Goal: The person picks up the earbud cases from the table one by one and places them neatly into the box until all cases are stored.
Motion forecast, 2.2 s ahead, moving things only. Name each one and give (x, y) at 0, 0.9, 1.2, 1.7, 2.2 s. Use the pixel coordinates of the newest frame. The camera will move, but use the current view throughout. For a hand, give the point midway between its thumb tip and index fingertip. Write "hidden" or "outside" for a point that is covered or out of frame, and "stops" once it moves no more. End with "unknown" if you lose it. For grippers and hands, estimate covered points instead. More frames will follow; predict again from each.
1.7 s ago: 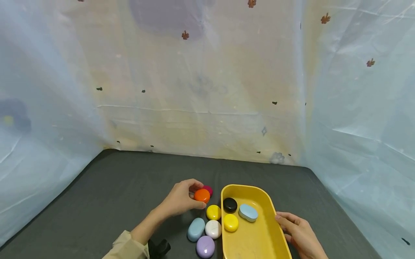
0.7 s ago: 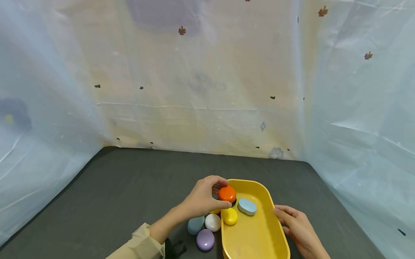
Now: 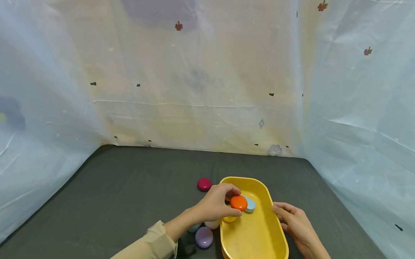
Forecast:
orange round earbud case: (239, 204) (247, 219) stops
left hand: (239, 205) (243, 203) (229, 198) (199, 201) (193, 212)

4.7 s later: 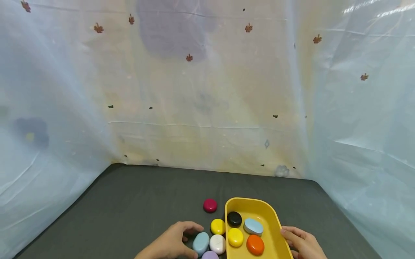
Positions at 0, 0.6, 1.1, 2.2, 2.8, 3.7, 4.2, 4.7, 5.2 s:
light blue oval earbud case: (201, 243) (201, 243) (200, 243) (198, 232) (199, 228) (199, 227) (198, 226) (198, 226) (204, 221)
left hand: (198, 244) (199, 245) (200, 245) (198, 234) (200, 231) (198, 229) (198, 228) (199, 227) (204, 222)

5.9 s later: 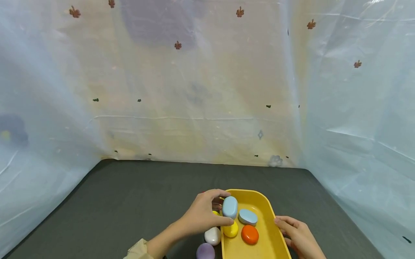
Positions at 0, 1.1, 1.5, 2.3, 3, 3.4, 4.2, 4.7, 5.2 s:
light blue oval earbud case: (230, 208) (256, 222) (264, 239) stops
left hand: (231, 210) (258, 225) (257, 216) (212, 208) (198, 232) (203, 241) (202, 248) (201, 247) (203, 254)

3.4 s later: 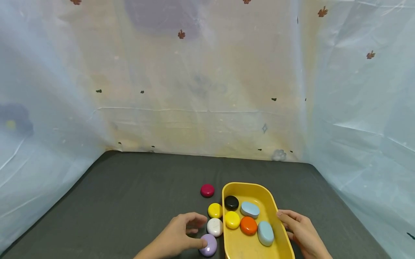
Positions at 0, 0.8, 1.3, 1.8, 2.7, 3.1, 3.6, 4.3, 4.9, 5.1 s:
purple round earbud case: (207, 245) (207, 245) (207, 245) (207, 245) (209, 247) (208, 247) (208, 242) (207, 230) (206, 222) (205, 219)
left hand: (205, 234) (204, 240) (204, 240) (205, 247) (208, 250) (209, 249) (207, 245) (207, 233) (205, 225) (205, 221)

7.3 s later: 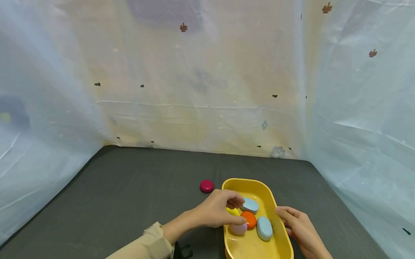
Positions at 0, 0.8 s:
purple round earbud case: (238, 226) (241, 240)
left hand: (243, 212) (222, 188)

